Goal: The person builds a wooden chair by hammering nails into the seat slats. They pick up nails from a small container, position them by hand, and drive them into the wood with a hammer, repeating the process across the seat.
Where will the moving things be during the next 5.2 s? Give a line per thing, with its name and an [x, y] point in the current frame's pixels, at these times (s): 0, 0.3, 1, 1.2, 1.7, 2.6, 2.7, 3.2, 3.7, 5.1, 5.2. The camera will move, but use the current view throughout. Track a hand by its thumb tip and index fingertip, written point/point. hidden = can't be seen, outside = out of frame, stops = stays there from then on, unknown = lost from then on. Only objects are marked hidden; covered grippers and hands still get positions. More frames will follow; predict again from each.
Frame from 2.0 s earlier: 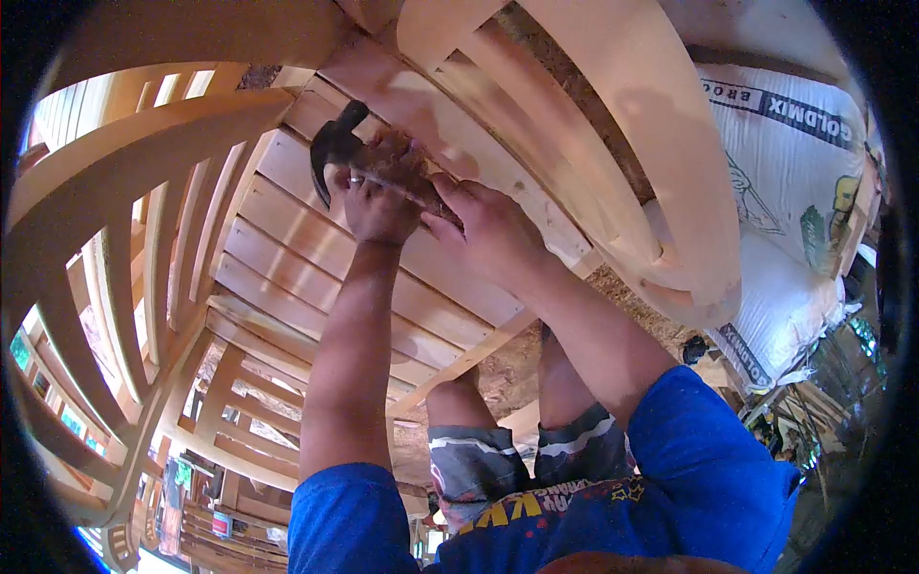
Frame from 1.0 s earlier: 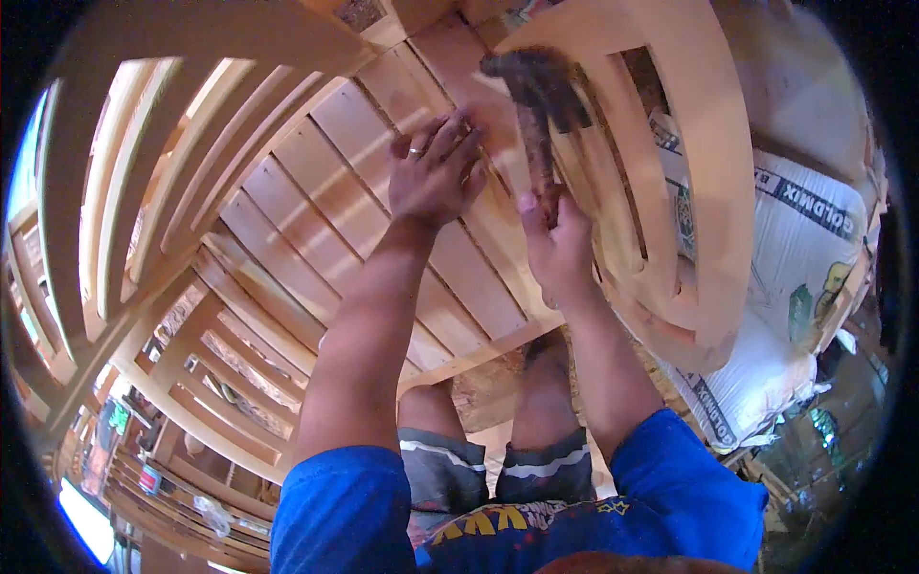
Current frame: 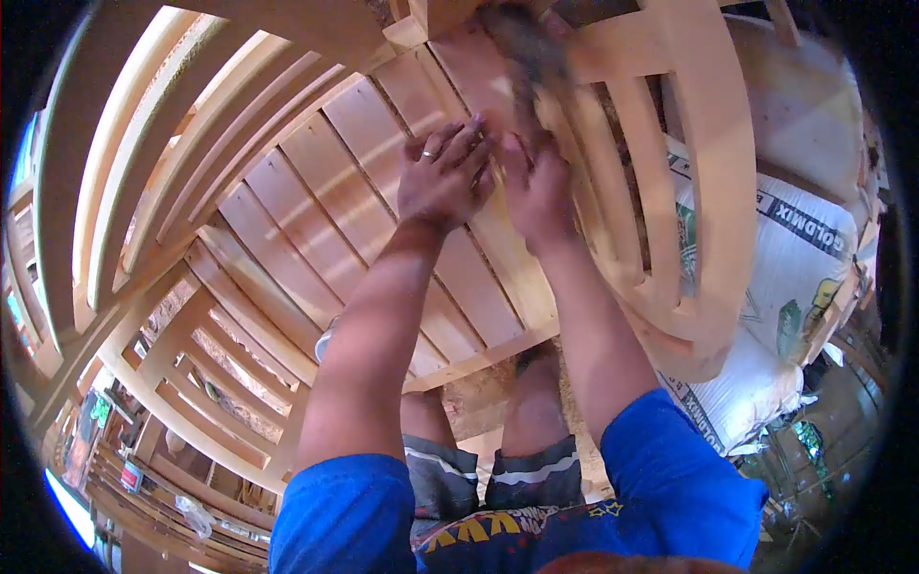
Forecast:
claw hammer with wooden handle: [526, 103] [533, 110] [509, 143] [503, 141] [500, 140] [498, 140] [495, 140] [509, 117] [558, 118] [519, 168] [518, 167]
left hand: [486, 168]/[491, 139] [483, 170]/[490, 138] [483, 172]/[482, 144] [484, 174]/[482, 147] [483, 175]/[481, 146] [482, 173]/[482, 144] [484, 174]/[484, 145] [480, 169]/[479, 149] [479, 166]/[480, 147] [457, 94]/[424, 56] [455, 98]/[421, 60]
right hand: [505, 138]/[517, 139] [504, 142]/[517, 139] [508, 163]/[504, 193] [505, 166]/[500, 191] [498, 164]/[497, 192] [488, 173]/[492, 195] [488, 172]/[494, 193] [496, 178]/[507, 177] [499, 183]/[509, 175] [518, 208]/[535, 203] [519, 207]/[535, 203]

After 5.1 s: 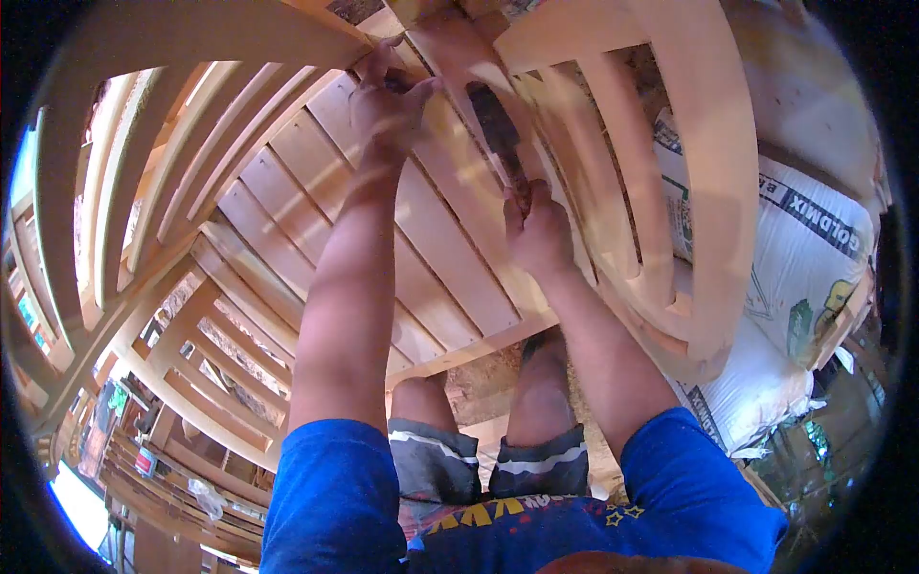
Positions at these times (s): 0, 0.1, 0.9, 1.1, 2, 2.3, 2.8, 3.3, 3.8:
claw hammer with wooden handle: [508, 155] [507, 154] [510, 154] [511, 154] [474, 108] [456, 99] [490, 90] [443, 89] [461, 105]
left hand: [439, 83]/[403, 47] [437, 87]/[401, 51] [395, 45]/[386, 45] [394, 51]/[387, 45] [442, 154]/[435, 126] [439, 150]/[432, 123] [440, 154]/[430, 135] [440, 154]/[429, 134] [441, 163]/[424, 136]
right hand: [507, 197]/[526, 191] [507, 196]/[526, 191] [508, 195]/[526, 190] [508, 196]/[526, 191] [460, 181]/[485, 178] [454, 141]/[476, 140] [442, 161]/[465, 150] [447, 144]/[470, 132] [441, 157]/[463, 148]

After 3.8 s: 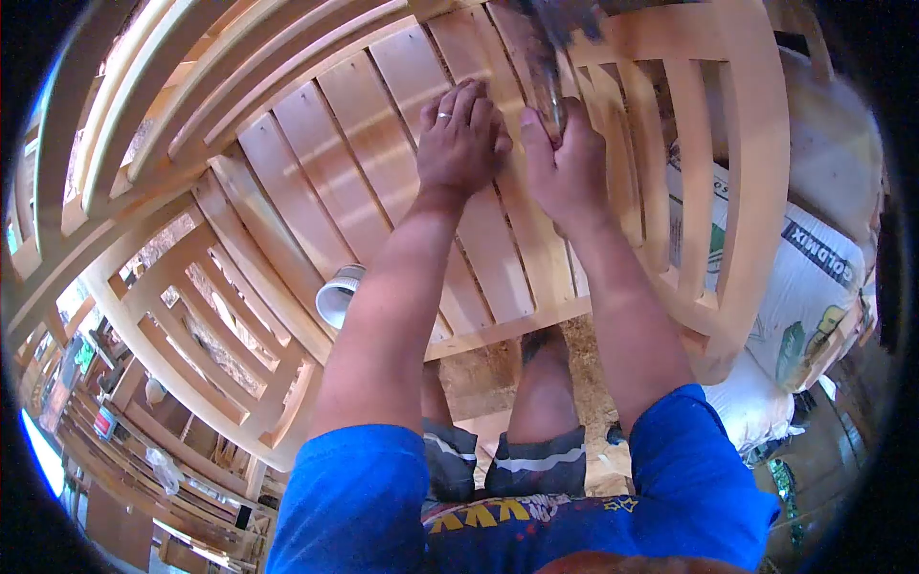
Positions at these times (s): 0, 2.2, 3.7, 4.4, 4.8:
claw hammer with wooden handle: [547, 75] [519, 366] [462, 412] stops
left hand: [497, 133]/[487, 103] [447, 311]/[443, 280] [389, 410]/[375, 398] [340, 279]/[331, 262] [350, 334]/[335, 321]
right hand: [519, 117]/[537, 116] [505, 346]/[513, 338] [446, 425]/[450, 420] stops

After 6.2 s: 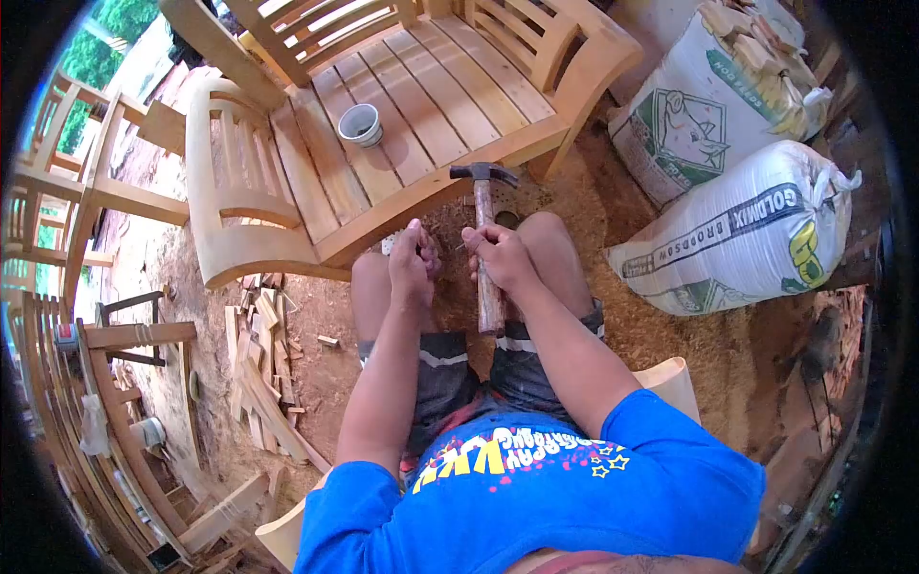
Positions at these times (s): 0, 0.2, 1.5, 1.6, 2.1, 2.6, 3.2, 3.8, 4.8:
claw hammer with wooden handle: [484, 218] [491, 209] [594, 140] [593, 141] [589, 99] [594, 79] [632, 65] [581, 120] [564, 132]
small metal nails: [425, 238] [450, 230] [533, 116] [533, 116] [532, 116] [532, 116] hidden hidden hidden
left hand: [413, 228]/[425, 241] [441, 224]/[450, 230] [534, 109]/[534, 107] [533, 108]/[533, 106] [534, 113]/[533, 109] [531, 108]/[527, 106] [518, 104]/[508, 103] stops
right hand: [464, 229]/[468, 247] [474, 209]/[471, 229] [588, 163]/[596, 162] [588, 165]/[596, 163] [583, 126]/[592, 121] [581, 94]/[594, 82] [594, 81]/[598, 85] [573, 144]/[585, 141] [571, 154]/[583, 148]

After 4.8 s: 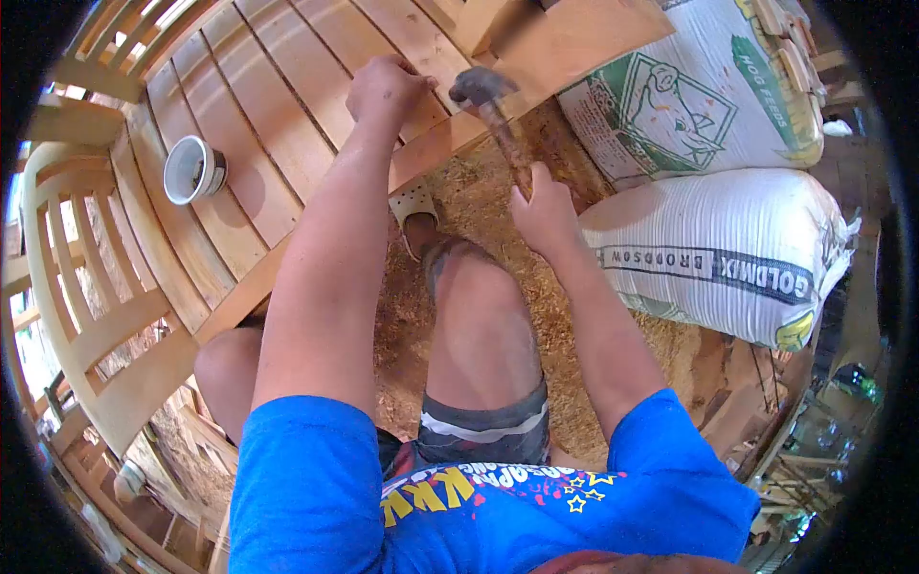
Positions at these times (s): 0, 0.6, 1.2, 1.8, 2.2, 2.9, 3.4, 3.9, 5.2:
claw hammer with wooden handle: [507, 141] [520, 132] [557, 123] [516, 134] [515, 137] [514, 142] [510, 144] [495, 149] [500, 155]
small metal nails: hidden hidden hidden hidden hidden [351, 119] [340, 128] [342, 130] [402, 127]
left hand: [433, 82]/[407, 78] [431, 84]/[409, 81] [434, 87]/[409, 82] [429, 89]/[406, 84] [360, 170]/[367, 156] [363, 112]/[366, 110] [346, 115]/[348, 114] [335, 125]/[345, 109] [411, 137]/[399, 127]
right hand: [517, 180]/[536, 168] [518, 183]/[534, 168] [540, 164]/[559, 161] [522, 187]/[537, 173] [516, 189]/[530, 176] [510, 186]/[529, 180] [497, 195]/[513, 187] [493, 192]/[509, 175] [495, 212]/[509, 205]

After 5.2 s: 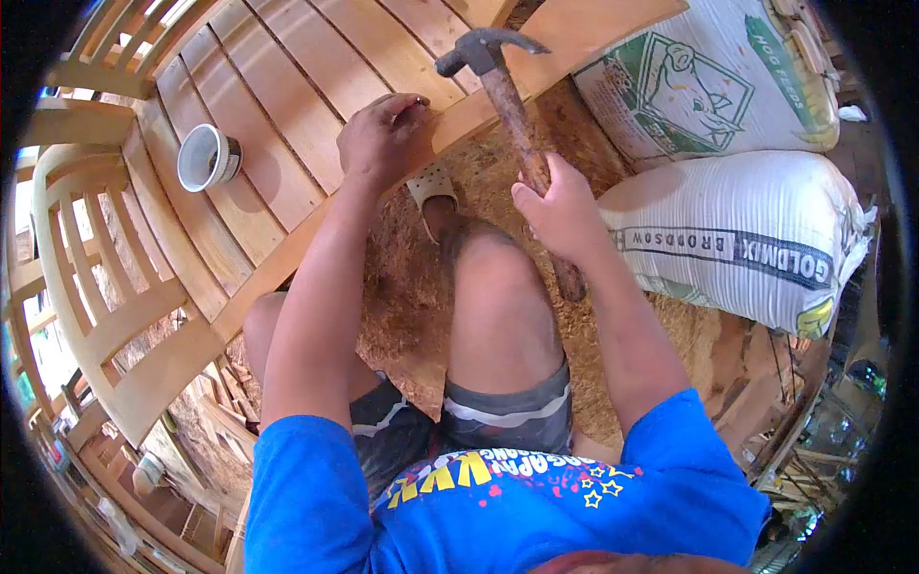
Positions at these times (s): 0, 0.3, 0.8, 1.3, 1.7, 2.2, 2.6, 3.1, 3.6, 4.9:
claw hammer with wooden handle: [520, 132] [536, 110] [503, 85] [487, 102] [485, 142] [484, 144] [505, 131] [481, 141] [486, 130] [656, 122]
small metal nails: [419, 106] [422, 108] [421, 110] [311, 118] [302, 140] hidden hidden hidden [371, 144] hidden
left hand: [429, 117]/[416, 107] [427, 113]/[419, 106] [422, 119]/[420, 106] [299, 126]/[304, 108] [293, 143]/[299, 132] [299, 133]/[306, 121] [298, 135]/[303, 118] [316, 136]/[317, 119] [378, 154]/[370, 137] [339, 134]/[340, 110]
right hand: [517, 189]/[531, 182] [530, 178]/[545, 165] [519, 174]/[540, 144] [507, 179]/[529, 162] [512, 181]/[532, 178] [506, 195]/[518, 183] [499, 176]/[515, 157] [505, 195]/[518, 178] [482, 202]/[499, 179] [488, 172]/[500, 174]

